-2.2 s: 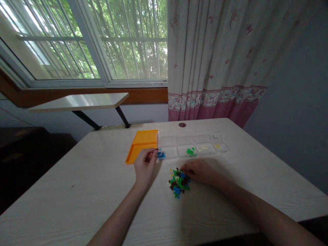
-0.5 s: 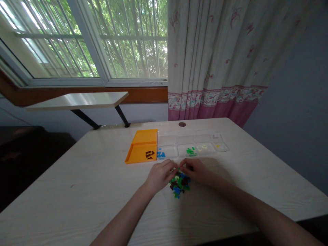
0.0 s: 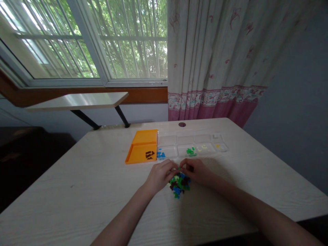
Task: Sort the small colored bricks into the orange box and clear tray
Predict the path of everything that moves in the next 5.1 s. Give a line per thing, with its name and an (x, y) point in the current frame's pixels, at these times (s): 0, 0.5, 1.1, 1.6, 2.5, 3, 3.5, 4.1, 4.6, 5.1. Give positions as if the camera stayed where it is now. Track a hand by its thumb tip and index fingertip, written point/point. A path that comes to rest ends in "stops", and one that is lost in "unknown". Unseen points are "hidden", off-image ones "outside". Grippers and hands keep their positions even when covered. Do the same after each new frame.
small pale yellow brick: (179, 169) (194, 151) (193, 152) (194, 151) hidden hidden hidden hidden hidden hidden
left hand: (178, 171)/(178, 170) (170, 166)/(172, 165) (170, 173)/(180, 167) (173, 173)/(181, 168) (174, 173)/(180, 172) (174, 172)/(181, 166) (174, 171)/(178, 170) (178, 172)/(178, 170) stops
right hand: (181, 170)/(180, 169) (195, 153)/(194, 153) (194, 154)/(193, 154) (194, 153)/(193, 152) (190, 157)/(188, 156) (188, 160)/(186, 160) (185, 170)/(182, 170) (180, 172)/(178, 170) (180, 170)/(179, 172) (180, 169)/(179, 169)

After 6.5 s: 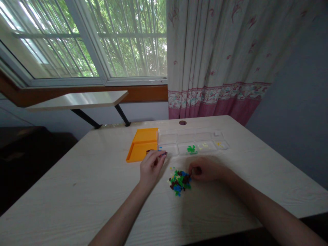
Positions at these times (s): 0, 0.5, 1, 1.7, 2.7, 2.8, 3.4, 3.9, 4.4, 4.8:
small brown brick: (166, 153) (147, 146) hidden hidden hidden hidden hidden hidden hidden hidden
small brown brick: hidden hidden (187, 166) (182, 168) (170, 156) (169, 155) (168, 155) (165, 152) (149, 145) hidden
left hand: (165, 157)/(166, 154) (148, 148)/(147, 146) (176, 168)/(179, 165) (179, 170)/(182, 168) (169, 159)/(169, 157) (167, 158)/(167, 155) (167, 158)/(167, 155) (164, 155)/(164, 152) (151, 149)/(150, 146) (180, 171)/(179, 167)
right hand: (194, 177)/(191, 176) (194, 174)/(191, 174) (190, 167)/(188, 168) (182, 169)/(182, 170) (193, 188)/(191, 178) (195, 188)/(192, 178) (192, 183)/(192, 179) (190, 178)/(191, 177) (189, 172)/(189, 173) (182, 165)/(182, 167)

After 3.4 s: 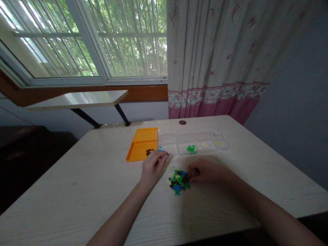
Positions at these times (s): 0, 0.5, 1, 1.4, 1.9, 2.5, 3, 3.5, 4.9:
small brown brick: (168, 154) (165, 152) (148, 145) hidden hidden hidden hidden hidden hidden
small blue brick: hidden hidden hidden hidden (181, 168) (168, 154) (168, 154) (162, 150) hidden
left hand: (167, 157)/(167, 155) (164, 155)/(163, 152) (151, 148)/(149, 145) (180, 170)/(178, 167) (179, 169)/(179, 167) (166, 157)/(167, 156) (167, 157)/(167, 156) (163, 152)/(162, 152) (173, 163)/(174, 163)
right hand: (192, 182)/(192, 178) (190, 177)/(190, 176) (189, 171)/(189, 172) (181, 164)/(182, 167) (180, 167)/(181, 168) (189, 173)/(188, 172) (194, 179)/(188, 177) (193, 179)/(187, 177) (193, 175)/(188, 172)

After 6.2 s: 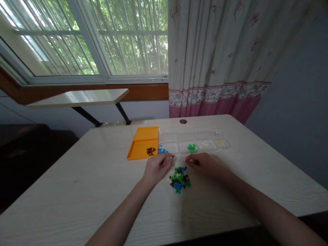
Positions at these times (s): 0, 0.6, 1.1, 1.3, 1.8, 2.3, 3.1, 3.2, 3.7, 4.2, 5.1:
small brown brick: (173, 156) (168, 153) (153, 146) (151, 146) hidden hidden hidden hidden hidden hidden hidden
small blue brick: hidden hidden hidden hidden hidden (182, 165) (168, 152) (168, 151) (160, 147) hidden hidden
small brown brick: hidden hidden hidden hidden hidden hidden hidden hidden hidden (182, 167) (176, 158)
left hand: (171, 160)/(172, 158) (167, 157)/(168, 154) (154, 147)/(151, 148) (152, 148)/(149, 147) (175, 167)/(178, 165) (178, 168)/(180, 166) (166, 155)/(167, 154) (166, 154)/(166, 153) (160, 150)/(159, 150) (179, 170)/(180, 167) (172, 161)/(174, 160)
right hand: (189, 163)/(186, 162) (189, 168)/(185, 167) (191, 167)/(186, 167) (191, 167)/(187, 167) (187, 164)/(185, 163) (183, 167)/(182, 165) (189, 169)/(185, 168) (189, 169)/(185, 170) (189, 168)/(186, 167) (187, 168)/(184, 166) (186, 170)/(185, 168)

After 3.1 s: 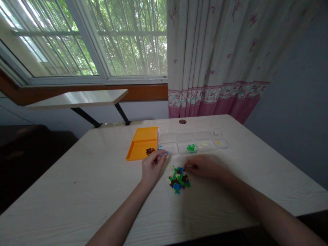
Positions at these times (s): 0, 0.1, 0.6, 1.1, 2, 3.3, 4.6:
small blue brick: (167, 152) (167, 152) (159, 147) hidden hidden hidden hidden
small brown brick: hidden hidden hidden (182, 167) (175, 158) (153, 149) hidden
left hand: (166, 155)/(166, 154) (165, 155)/(166, 153) (160, 150)/(159, 150) (178, 170)/(179, 167) (172, 161)/(174, 160) (154, 149)/(152, 152) (178, 168)/(179, 166)

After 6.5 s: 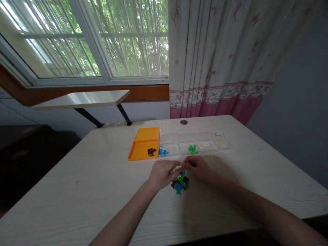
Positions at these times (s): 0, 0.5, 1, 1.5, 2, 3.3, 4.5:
small green brick: hidden (181, 165) (181, 164) (185, 158) (194, 148) hidden hidden
left hand: (181, 169)/(179, 166) (178, 168)/(179, 164) (178, 167)/(179, 164) (170, 164)/(173, 163) (169, 168)/(173, 168) (176, 170)/(178, 168) (173, 167)/(175, 167)
right hand: (182, 164)/(183, 168) (182, 163)/(182, 164) (182, 167)/(180, 163) (188, 160)/(185, 157) (195, 152)/(192, 149) (182, 169)/(181, 168) (197, 151)/(195, 150)

